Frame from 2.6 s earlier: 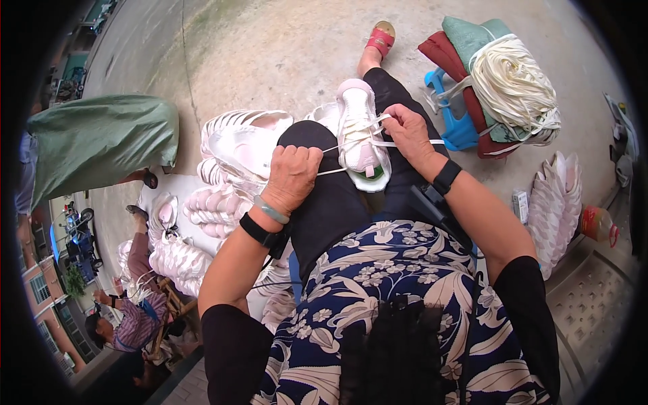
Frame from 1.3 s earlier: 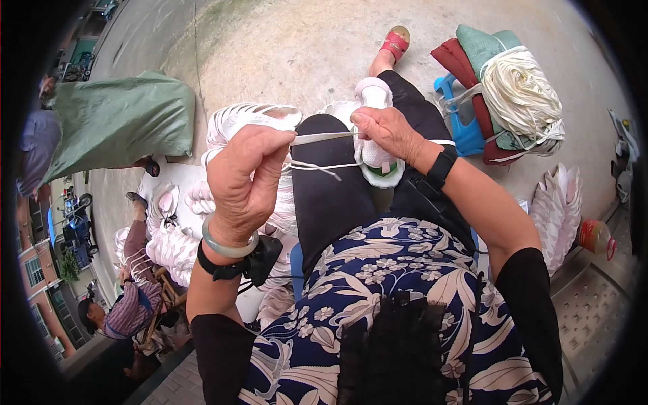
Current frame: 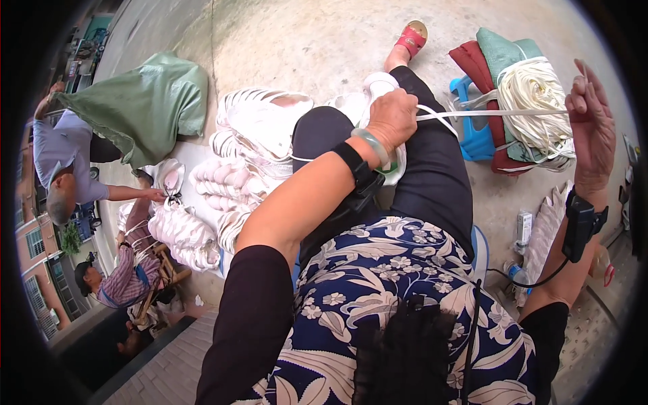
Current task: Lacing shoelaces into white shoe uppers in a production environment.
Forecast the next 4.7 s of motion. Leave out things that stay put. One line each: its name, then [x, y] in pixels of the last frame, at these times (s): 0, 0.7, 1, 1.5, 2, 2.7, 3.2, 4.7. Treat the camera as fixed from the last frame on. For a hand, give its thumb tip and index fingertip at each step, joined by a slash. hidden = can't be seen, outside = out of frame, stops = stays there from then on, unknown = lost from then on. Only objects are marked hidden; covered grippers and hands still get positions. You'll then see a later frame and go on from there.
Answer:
white and pink shoe upper: [383, 111] [378, 125] [379, 124] [380, 129] stops
flat white shoelace: [446, 114] [401, 122] [403, 122] [404, 125] [400, 123] [403, 121] [400, 121] [391, 126]
left hand: [414, 108]/[410, 111] [377, 166]/[376, 160] [381, 166]/[379, 163] [367, 165]/[364, 162] [363, 150]/[360, 147] [371, 137]/[366, 136] [372, 138]/[370, 135] [351, 130]/[352, 130]
right hand: [589, 91]/[573, 60] [393, 146]/[392, 144] [396, 144]/[395, 140] [403, 148]/[403, 146] [399, 138]/[402, 137] [391, 136]/[393, 137] [392, 136]/[395, 135] [413, 112]/[415, 108]

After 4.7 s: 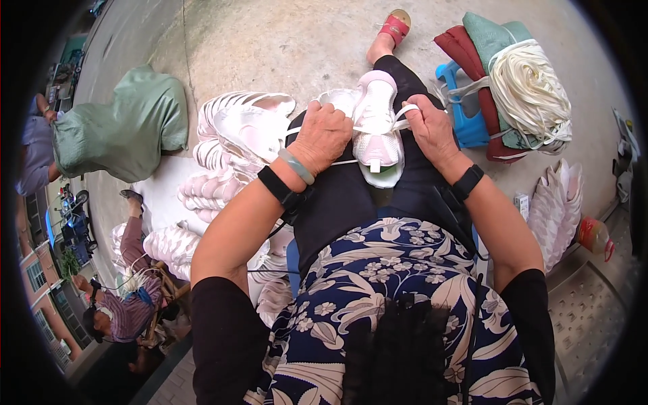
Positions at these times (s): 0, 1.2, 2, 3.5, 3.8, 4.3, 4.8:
flat white shoelace: [385, 124] [350, 131] [349, 130] [387, 128] [388, 125] [386, 123] [382, 118]
left hand: [342, 131]/[344, 131] [239, 162]/[235, 167] [239, 172]/[237, 175] [348, 140]/[344, 141] [347, 124]/[341, 129] [340, 124]/[338, 136] [348, 127]/[348, 134]
right hand: [408, 108]/[409, 103] [403, 155]/[410, 153] [406, 150]/[410, 147] [403, 139]/[401, 144] [396, 123]/[395, 126] [396, 121]/[396, 126] [392, 124]/[400, 127]

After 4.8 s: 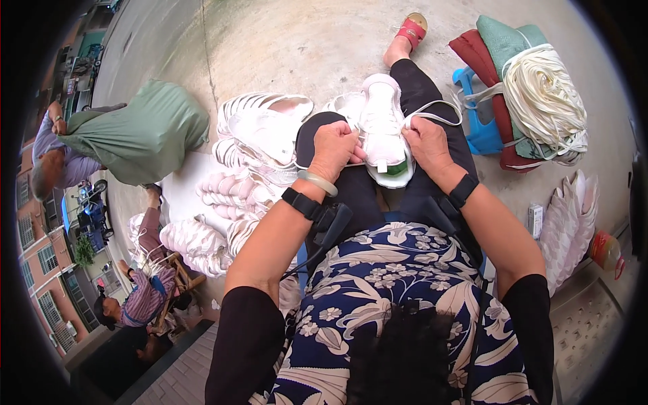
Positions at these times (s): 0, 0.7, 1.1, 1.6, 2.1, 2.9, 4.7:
flat white shoelace: [393, 124] [393, 123] [394, 124] [397, 127] [396, 127] [387, 116] [386, 138]
left hand: [359, 132]/[359, 139] [363, 133]/[365, 142] [363, 133]/[359, 132] [366, 146]/[362, 141] [370, 148]/[366, 140] [364, 142]/[365, 141] [368, 116]/[368, 136]
right hand: [403, 130]/[412, 133] [409, 132]/[420, 137] [405, 139]/[409, 125] [408, 144]/[420, 142] [417, 141]/[422, 138] [373, 141]/[375, 139] [424, 167]/[425, 165]

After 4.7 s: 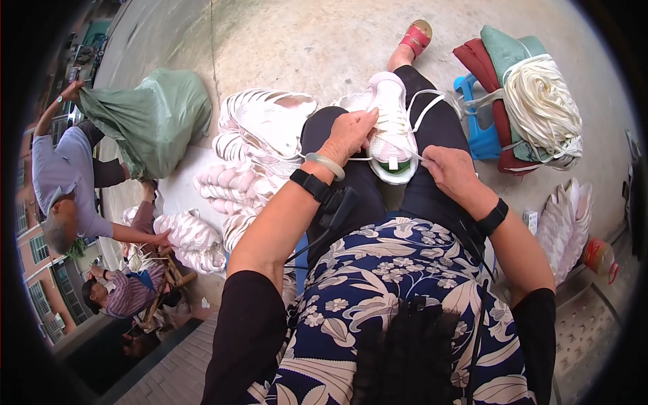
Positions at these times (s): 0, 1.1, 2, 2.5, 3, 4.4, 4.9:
flat white shoelace: [393, 135] [404, 123] [390, 131] [387, 138] [391, 132] [392, 129] [392, 139]
left hand: [377, 112]/[375, 132] [398, 141]/[399, 134] [333, 162]/[333, 158] [311, 178]/[307, 168] [368, 155]/[366, 149] [372, 131]/[368, 125] [360, 169]/[361, 161]
right hand: [428, 164]/[430, 162] [410, 143]/[416, 138] [414, 146]/[415, 139] [414, 132]/[418, 122] [420, 134]/[420, 129] [412, 144]/[419, 127] [422, 164]/[424, 159]

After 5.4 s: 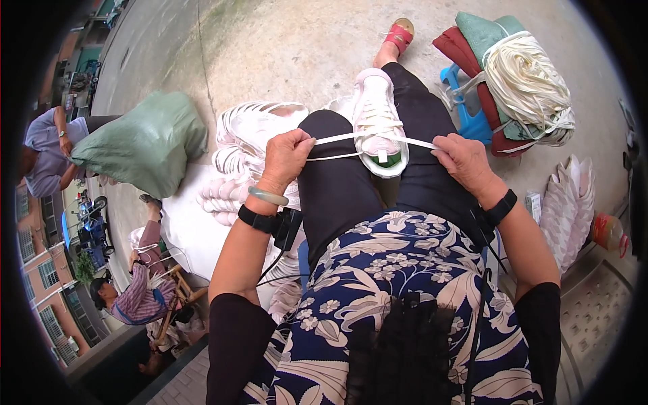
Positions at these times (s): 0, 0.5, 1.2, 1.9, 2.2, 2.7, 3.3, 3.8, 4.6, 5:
left hand: [314, 142]/[311, 145] [300, 163]/[298, 156] [360, 127]/[352, 130] [363, 113]/[357, 112] [365, 120]/[359, 126] [363, 126]/[356, 131] [346, 121]/[341, 125] [353, 149]/[352, 150] [252, 165]/[250, 170] [263, 180]/[262, 185]
right hand: [436, 153]/[439, 146] [485, 146]/[484, 141] [403, 129]/[406, 130] [405, 116]/[411, 112] [400, 122]/[405, 126] [395, 128]/[407, 134] [406, 112]/[413, 112] [415, 145]/[419, 139] [499, 157]/[499, 150] [496, 154]/[499, 152]

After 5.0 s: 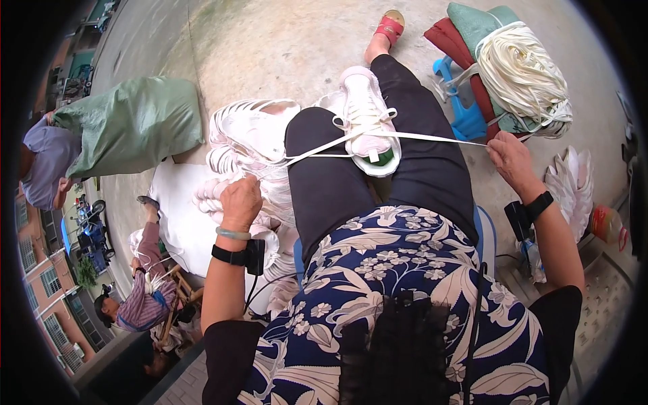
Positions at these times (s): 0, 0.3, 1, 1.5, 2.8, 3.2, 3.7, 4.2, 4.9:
flat white shoelace: [366, 127] [369, 126] [376, 120] [376, 119] [372, 125] [375, 122] stops
left hand: [255, 181]/[253, 186] [305, 173]/[306, 188] [382, 156]/[381, 133] [381, 156]/[378, 129] [329, 139]/[330, 143] [348, 137]/[352, 140] [344, 122]/[348, 126] [344, 127]/[344, 134] [351, 123]/[351, 129]
right hand: [490, 147]/[493, 146] [439, 141]/[437, 150] [399, 126]/[396, 125] [396, 122]/[392, 123] [397, 130]/[404, 133] [402, 128]/[404, 128] stops

